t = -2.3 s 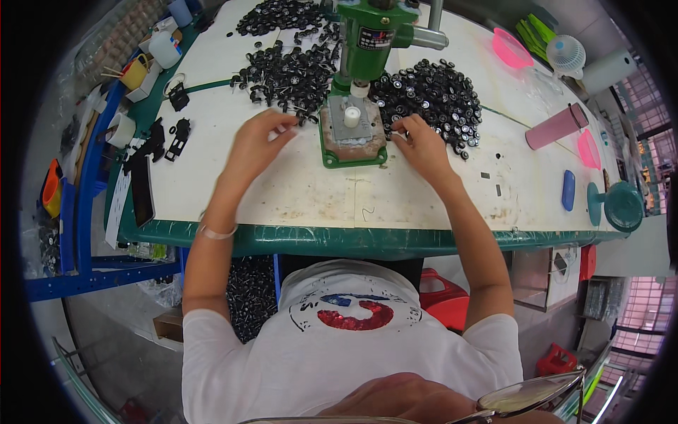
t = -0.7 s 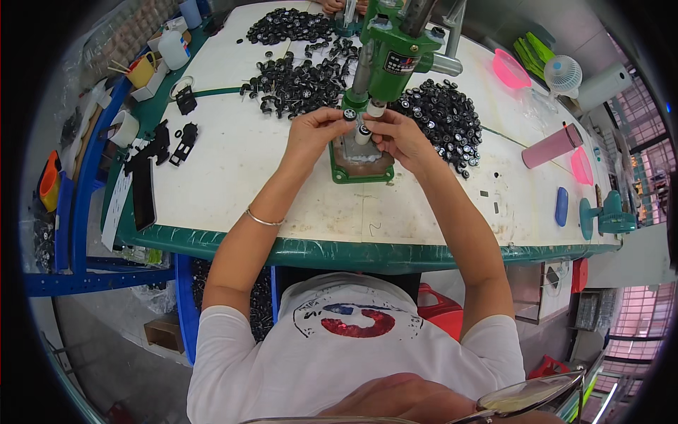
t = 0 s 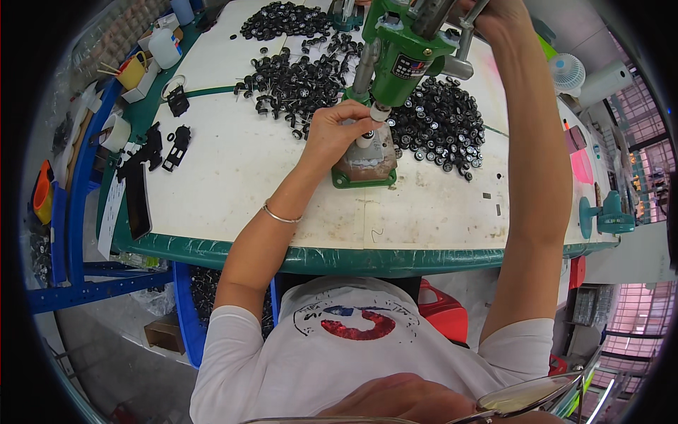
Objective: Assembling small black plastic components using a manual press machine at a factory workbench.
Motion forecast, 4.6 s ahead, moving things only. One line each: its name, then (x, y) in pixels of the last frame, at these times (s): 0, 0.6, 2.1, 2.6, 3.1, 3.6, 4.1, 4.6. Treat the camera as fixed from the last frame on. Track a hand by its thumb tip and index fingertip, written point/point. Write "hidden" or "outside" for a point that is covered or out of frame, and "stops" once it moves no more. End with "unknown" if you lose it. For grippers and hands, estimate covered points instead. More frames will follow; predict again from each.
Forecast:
metal press lever: (468, 25) (518, 47) (462, 32) stops
black wheel with axle: (370, 119) (363, 123) (301, 129) (301, 134) (301, 153) (321, 132) (344, 109) (349, 111)
small black wheel: (367, 135) (367, 135) (313, 134) hidden hidden hidden hidden hidden
black wheel with axle: hidden hidden hidden (320, 166) (320, 166) (312, 165) (363, 108) (369, 113)
small black wheel: hidden hidden (416, 156) (372, 135) (364, 134) stops
left hand: (376, 125)/(375, 120) (369, 128)/(370, 123) (305, 129)/(303, 130) (320, 136)/(322, 129) (320, 159)/(316, 154) (308, 169)/(313, 159) (367, 124)/(362, 96) (373, 125)/(367, 100)
right hand: outside (544, 17)/(530, 37) (414, 161)/(414, 155) (381, 138)/(375, 129) (365, 136)/(360, 113) (409, 125)/(408, 111) (486, 47)/(474, 35) outside

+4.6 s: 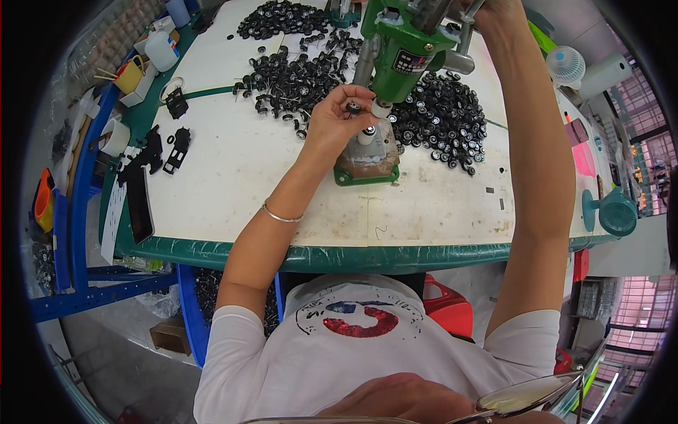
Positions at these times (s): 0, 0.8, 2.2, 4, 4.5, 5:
metal press lever: (468, 23) (506, 32) (446, 29) (468, 27) (486, 36) (481, 38)
black wheel with axle: (353, 107) (352, 111) (287, 138) (348, 118) (342, 121) (342, 117)
black wheel with axle: hidden hidden (305, 136) (374, 116) (369, 118) (367, 118)
small black wheel: hidden hidden (429, 157) (369, 131) stops
left hand: (377, 122)/(371, 96) (371, 123)/(363, 103) (305, 141)/(297, 134) (375, 122)/(375, 115) (371, 125)/(371, 117) (370, 122)/(367, 107)
right hand: outside (555, 5)/(550, 26) (425, 157)/(425, 151) outside outside outside

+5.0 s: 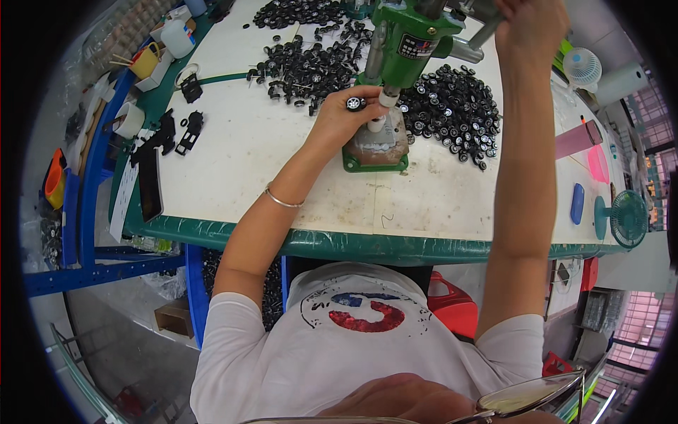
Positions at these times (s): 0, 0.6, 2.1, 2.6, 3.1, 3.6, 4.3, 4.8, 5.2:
metal press lever: (490, 25) (479, 20) (479, 20) (479, 20) (475, 21) (547, 38) (483, 18) stops
black wheel with axle: (355, 104) (302, 143) (304, 129) (352, 108) (357, 108) (355, 109) (288, 95) (309, 103) (308, 118)
black wheel with axle: hidden hidden (330, 116) (374, 91) (373, 91) (371, 95) hidden hidden hidden
left hand: (383, 111)/(381, 96) (301, 149)/(325, 136) (334, 143)/(335, 139) (381, 111)/(378, 109) (384, 110)/(382, 103) (385, 112)/(381, 107) (313, 86)/(309, 90) (337, 105)/(332, 113) (332, 131)/(327, 129)
right hand: outside (478, 94)/(474, 87) (435, 106)/(432, 91) outside unknown

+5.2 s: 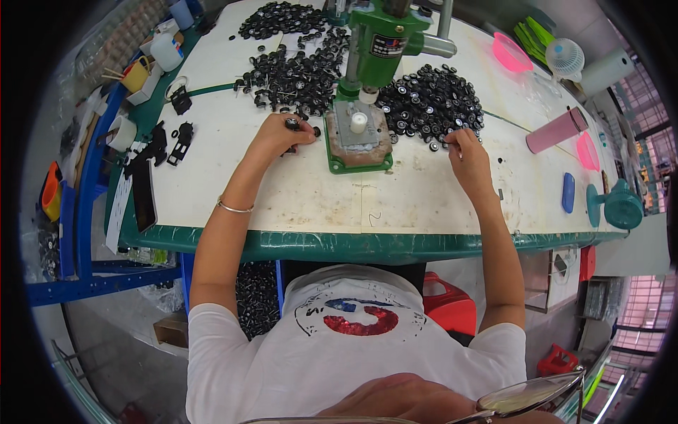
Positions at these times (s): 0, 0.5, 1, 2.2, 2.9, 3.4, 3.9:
metal press lever: (446, 17) (446, 17) (446, 17) (454, 16) (503, 23) (454, 9) (445, 9)
black wheel with axle: (291, 124) (294, 118) (319, 118) (329, 112) (330, 115) (321, 108) (198, 270)
black wheel with axle: (316, 131) (338, 112) (335, 100) (348, 96) (348, 98) (337, 91) (211, 262)
small black wheel: (448, 144) (356, 116) (354, 108) (357, 117) (357, 117) (357, 117) hidden
left hand: (314, 135)/(310, 134) (326, 115)/(329, 110) (348, 116)/(349, 112) (364, 112)/(361, 108) (363, 113)/(359, 110) (354, 105)/(351, 105) (213, 287)/(209, 268)
right hand: (449, 145)/(447, 140) (369, 131)/(363, 122) (369, 119)/(368, 110) outside outside/(532, 16) outside (475, 7)/(459, 9)

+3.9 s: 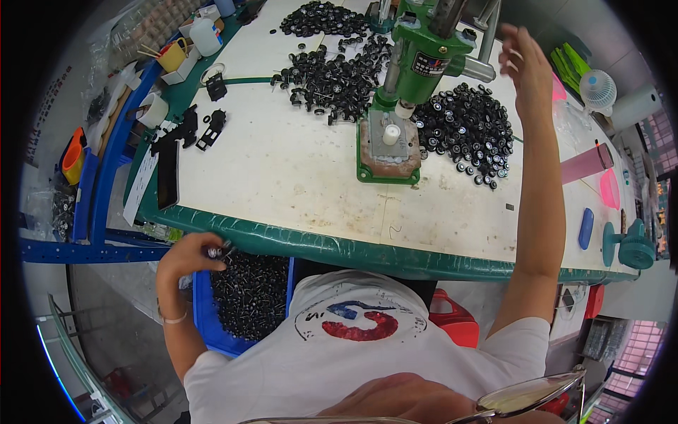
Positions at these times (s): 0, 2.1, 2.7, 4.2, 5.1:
metal press lever: (490, 32) (490, 32) (503, 39) (502, 33) (489, 38)
black wheel with axle: hidden (393, 117) (407, 116) (409, 111) (328, 115)
left hand: (226, 272)/(225, 253) (393, 125)/(393, 120) (409, 121)/(410, 115) (409, 122)/(411, 107) (335, 120)/(337, 111)
right hand: (520, 34)/(505, 34) (403, 129)/(408, 113) outside outside (440, 145)/(443, 134)

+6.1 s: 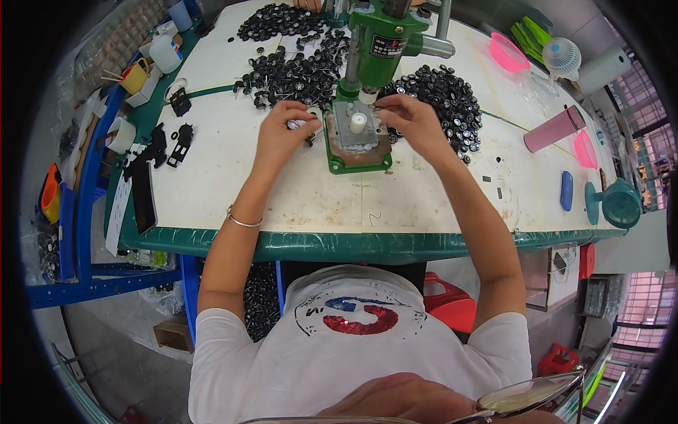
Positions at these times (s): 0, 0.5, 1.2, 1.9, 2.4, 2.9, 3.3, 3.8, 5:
metal press lever: (444, 18) (444, 18) (453, 12) (447, 19) (462, 13) (457, 18) (447, 22) stops
black wheel with axle: (295, 124) (313, 112) (343, 108) (339, 109) (339, 111) (344, 107) (289, 130) (303, 144) (319, 118)
black wheel with axle: (314, 116) (349, 106) (372, 105) (366, 108) (366, 111) (364, 108) hidden hidden hidden
small black wheel: (377, 109) (363, 118) (363, 118) (363, 118) (363, 118) (361, 119) hidden hidden hidden
black wheel with axle: hidden hidden hidden hidden hidden hidden (322, 144) (321, 143) (345, 106)
small black wheel: hidden hidden hidden hidden hidden hidden hidden (410, 133) (363, 119)
left hand: (318, 125)/(315, 121) (351, 119)/(349, 109) (370, 112)/(368, 105) (370, 112)/(366, 106) (367, 115)/(365, 108) (368, 110)/(372, 102) (304, 112)/(307, 105) (322, 147)/(318, 141) (346, 115)/(344, 111)
right hand: (383, 115)/(381, 105) (378, 104)/(372, 99) outside outside outside/(529, 1) outside outside (408, 137)/(410, 128) (370, 119)/(370, 114)

